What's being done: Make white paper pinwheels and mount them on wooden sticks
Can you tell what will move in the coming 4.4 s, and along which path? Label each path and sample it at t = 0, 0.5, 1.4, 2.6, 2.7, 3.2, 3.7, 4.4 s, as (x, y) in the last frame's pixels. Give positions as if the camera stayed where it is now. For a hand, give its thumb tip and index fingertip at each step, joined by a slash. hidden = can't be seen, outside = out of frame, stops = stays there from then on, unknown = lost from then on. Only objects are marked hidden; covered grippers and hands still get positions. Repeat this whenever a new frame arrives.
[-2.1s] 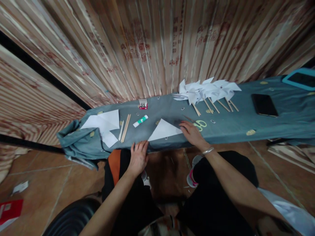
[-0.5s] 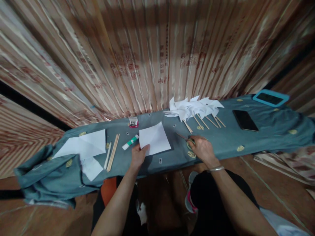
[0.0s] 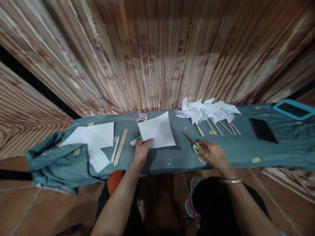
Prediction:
creased white paper square: (157, 131) (144, 128) (145, 127) (147, 128) (147, 128) (146, 128) (147, 128) (152, 129)
scissors with light green handles: (194, 144) (176, 145) (165, 156) stops
right hand: (198, 149)/(196, 144) (175, 149)/(172, 146) (160, 164)/(158, 161) stops

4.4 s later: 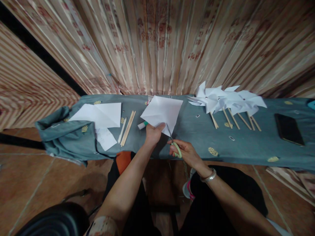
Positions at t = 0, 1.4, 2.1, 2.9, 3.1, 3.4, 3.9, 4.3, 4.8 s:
creased white paper square: (162, 113) (166, 114) (167, 115) stops
left hand: (165, 123)/(162, 123) (168, 126)/(165, 125) (169, 127)/(166, 127) stops
right hand: (169, 147)/(166, 145) (169, 145)/(169, 145) (170, 144)/(170, 137) stops

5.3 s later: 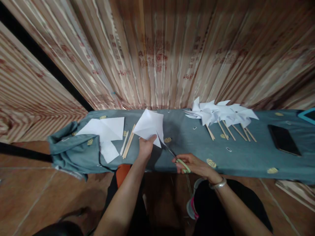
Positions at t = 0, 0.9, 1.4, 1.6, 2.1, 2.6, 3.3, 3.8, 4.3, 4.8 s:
creased white paper square: (150, 126) (176, 143) (173, 133) (167, 126) (159, 116) (161, 117) stops
scissors with light green handles: (176, 158) (196, 137) (192, 133) (189, 133) (171, 149) (167, 147) (167, 145) stops
left hand: (158, 135)/(154, 133) (168, 146)/(164, 143) (167, 128)/(166, 128) (161, 123)/(160, 123) (153, 116)/(152, 115) (153, 117)/(153, 116) (154, 117)/(154, 116) (154, 117)/(154, 115) (153, 116)/(152, 114) (155, 117)/(155, 116)
right hand: (176, 164)/(173, 164) (187, 138)/(189, 138) (183, 132)/(186, 134) (184, 130)/(183, 135) (168, 151)/(164, 151) (165, 152)/(161, 151) (165, 149)/(161, 149) stops

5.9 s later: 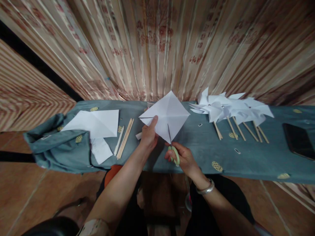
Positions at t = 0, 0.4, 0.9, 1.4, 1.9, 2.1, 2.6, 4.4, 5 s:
creased white paper square: (167, 116) (168, 117) (168, 118) (169, 119) (169, 119) (169, 119) (168, 118) (179, 132) (166, 119)
scissors with light green handles: (171, 145) (172, 144) (172, 144) (172, 144) (172, 144) (172, 144) (171, 146) (197, 137) (186, 157)
left hand: (159, 115)/(158, 116) (159, 116)/(159, 118) (160, 116)/(160, 118) (161, 117)/(160, 120) (162, 117)/(160, 119) (161, 117)/(160, 120) (160, 117)/(159, 118) (186, 144)/(179, 136) (170, 127)/(164, 123)
right hand: (167, 150)/(165, 147) (167, 149)/(169, 152) (167, 149)/(169, 152) (168, 148)/(168, 152) (167, 149)/(166, 150) (167, 149)/(166, 151) (168, 150)/(166, 151) (186, 140)/(191, 134) (180, 163)/(178, 159)

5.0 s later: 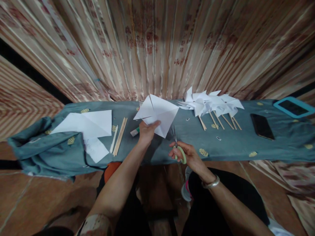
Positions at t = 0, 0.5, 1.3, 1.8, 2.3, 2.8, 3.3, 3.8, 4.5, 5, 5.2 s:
creased white paper square: (157, 115) (160, 115) (161, 116) (160, 116) (161, 118) (161, 117) (162, 118) (163, 119) (165, 120) stops
scissors with light green handles: (176, 145) (171, 150) (171, 148) (171, 148) (171, 148) (171, 147) (172, 146) (172, 146) stops
left hand: (161, 121)/(156, 118) (163, 122)/(158, 119) (165, 123)/(160, 120) (165, 123)/(159, 119) (166, 124)/(161, 122) (164, 123)/(160, 121) (163, 126)/(160, 124) (163, 126)/(160, 124) (165, 128)/(162, 126) stops
right hand: (172, 149)/(170, 148) (166, 155)/(165, 156) (166, 154)/(166, 156) (166, 156)/(166, 155) (167, 154)/(167, 154) (166, 154)/(167, 154) (167, 153)/(167, 154) (167, 152)/(168, 153) (168, 151)/(168, 151) (168, 150)/(168, 149) (168, 150)/(169, 149)

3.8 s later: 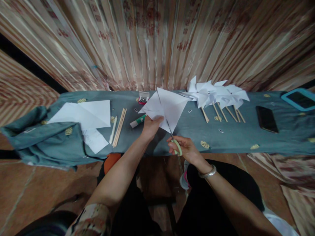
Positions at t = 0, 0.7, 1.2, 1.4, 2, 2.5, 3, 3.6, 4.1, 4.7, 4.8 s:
creased white paper square: (164, 109) (166, 111) (167, 112) (168, 111) (168, 113) (168, 113) (169, 113) (169, 114) (168, 114) (157, 106) (157, 106)
scissors with light green handles: (173, 138) (174, 137) (175, 136) (175, 136) (175, 136) (175, 136) (175, 136) (175, 137) (175, 137) (178, 141) (181, 140)
left hand: (164, 117)/(161, 115) (166, 120)/(163, 118) (168, 121)/(165, 118) (168, 121)/(164, 118) (168, 122)/(165, 119) (169, 122)/(166, 120) (169, 123)/(166, 120) (170, 123)/(166, 120) (169, 123)/(166, 120) (161, 115)/(155, 110) (160, 115)/(154, 108)
right hand: (168, 143)/(168, 145) (168, 142)/(168, 143) (169, 141)/(168, 141) (169, 142)/(170, 141) (168, 142)/(172, 141) (168, 142)/(169, 140) (168, 142)/(169, 141) (168, 141)/(168, 141) (168, 142)/(169, 142) (173, 151)/(174, 149) (178, 149)/(178, 146)

